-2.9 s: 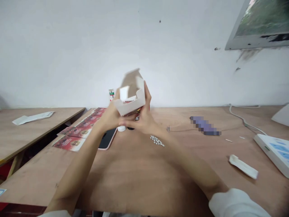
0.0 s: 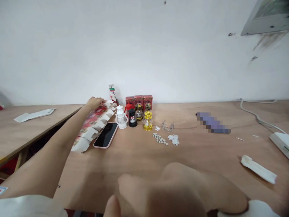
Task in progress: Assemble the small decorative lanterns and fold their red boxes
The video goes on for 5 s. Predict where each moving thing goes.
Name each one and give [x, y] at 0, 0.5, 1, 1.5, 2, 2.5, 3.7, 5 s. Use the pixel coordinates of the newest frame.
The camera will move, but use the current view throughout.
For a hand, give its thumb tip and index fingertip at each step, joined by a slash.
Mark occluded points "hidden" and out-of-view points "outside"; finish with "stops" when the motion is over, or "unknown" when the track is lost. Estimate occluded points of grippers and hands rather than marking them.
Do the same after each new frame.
shiny gold lantern: [148, 120] [148, 120] [148, 120] [138, 126] [139, 132] [120, 173] [139, 137] [134, 136]
thin wire lantern handle: hidden hidden hidden hidden [154, 128] [138, 152] [169, 128] hidden
left hand: [103, 105]/[103, 102] [99, 97]/[100, 97] [139, 148]/[140, 141] [143, 140]/[138, 124] [142, 139]/[133, 131] [118, 186]/[113, 167] [140, 138]/[133, 133] [138, 139]/[136, 130]

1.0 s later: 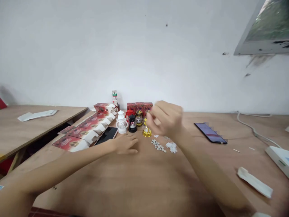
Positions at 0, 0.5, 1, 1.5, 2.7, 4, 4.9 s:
shiny gold lantern: [146, 127] [139, 130] [140, 136] [120, 173] [140, 140] [135, 139] [144, 153]
thin wire lantern handle: hidden hidden [154, 133] [138, 156] [169, 134] hidden hidden
small white battery cover: hidden hidden hidden hidden hidden [136, 139] [147, 154]
left hand: [139, 152]/[139, 145] [143, 145]/[138, 128] [142, 143]/[134, 135] [116, 188]/[112, 169] [140, 142]/[134, 136] [138, 143]/[136, 134] [143, 153]/[146, 147]
right hand: [151, 117]/[152, 122] [139, 132]/[137, 124] [148, 139]/[148, 143] [145, 151]/[142, 159] [180, 121]/[179, 123] [167, 138]/[167, 146] [149, 153]/[147, 154]

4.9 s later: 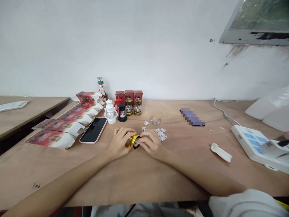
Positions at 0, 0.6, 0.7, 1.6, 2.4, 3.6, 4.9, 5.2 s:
shiny gold lantern: [134, 142] [130, 137] [131, 137] [130, 138] [130, 138] [130, 137] [133, 140] [133, 140]
small white battery cover: [137, 142] [146, 122] [146, 123] [146, 123] hidden hidden hidden hidden
right hand: [139, 141]/[137, 142] [147, 120]/[147, 122] [146, 120]/[145, 122] [137, 138]/[134, 138] [137, 142]/[134, 143] [139, 142]/[136, 145] [141, 141]/[139, 142] [141, 140]/[140, 142]

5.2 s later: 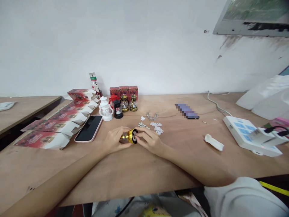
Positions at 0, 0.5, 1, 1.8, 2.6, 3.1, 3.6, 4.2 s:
shiny gold lantern: [129, 136] [129, 136] [129, 136] [130, 135] [128, 132] [127, 135] [126, 133] [121, 126]
silver button battery: hidden hidden hidden hidden [133, 131] [134, 135] [135, 139] [131, 139]
left hand: [131, 142]/[130, 133] [131, 141]/[131, 132] [131, 141]/[131, 132] [131, 141]/[130, 131] [131, 138]/[127, 128] [126, 135]/[129, 134] [127, 133]/[128, 132] [121, 126]/[127, 127]
right hand: [137, 136]/[136, 138] [138, 135]/[136, 137] [138, 136]/[136, 137] [138, 135]/[136, 135] [137, 132]/[139, 131] [135, 137]/[134, 138] [135, 136]/[133, 137] [144, 128]/[142, 128]

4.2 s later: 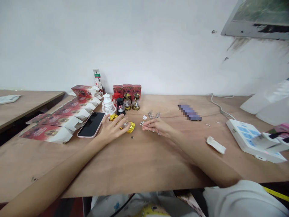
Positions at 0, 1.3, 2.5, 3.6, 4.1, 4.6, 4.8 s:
shiny gold lantern: [123, 124] [131, 106] stops
red printed lantern box: [136, 90] [136, 90] [136, 90] [165, 91] [131, 135] [126, 129] [127, 129]
left hand: [124, 123]/[129, 125] [135, 112]/[136, 112] [126, 131]/[132, 128] unknown
right hand: [146, 127]/[144, 126] [149, 122]/[143, 123] [141, 89]/[138, 82] [172, 85]/[165, 90] [147, 130]/[142, 120] [150, 126]/[142, 121] [146, 127]/[143, 134]

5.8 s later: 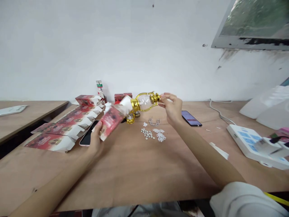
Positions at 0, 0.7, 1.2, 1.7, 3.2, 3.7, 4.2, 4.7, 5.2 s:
red printed lantern box: [112, 119] [104, 119] [100, 119] [100, 119] hidden hidden [82, 105] [84, 105] [84, 105]
shiny gold lantern: [145, 101] [130, 123] [128, 124] [128, 124] [128, 124] [128, 124] [128, 124] [126, 125] [124, 120]
left hand: [103, 121]/[105, 121] [108, 124]/[109, 121] stops
right hand: [160, 95]/[158, 99] [131, 114]/[129, 116] [125, 123]/[121, 121] [126, 131]/[120, 133] [134, 116]/[128, 114] [134, 118]/[127, 112] [132, 124]/[123, 112] [130, 131]/[123, 124] [131, 117]/[130, 119]

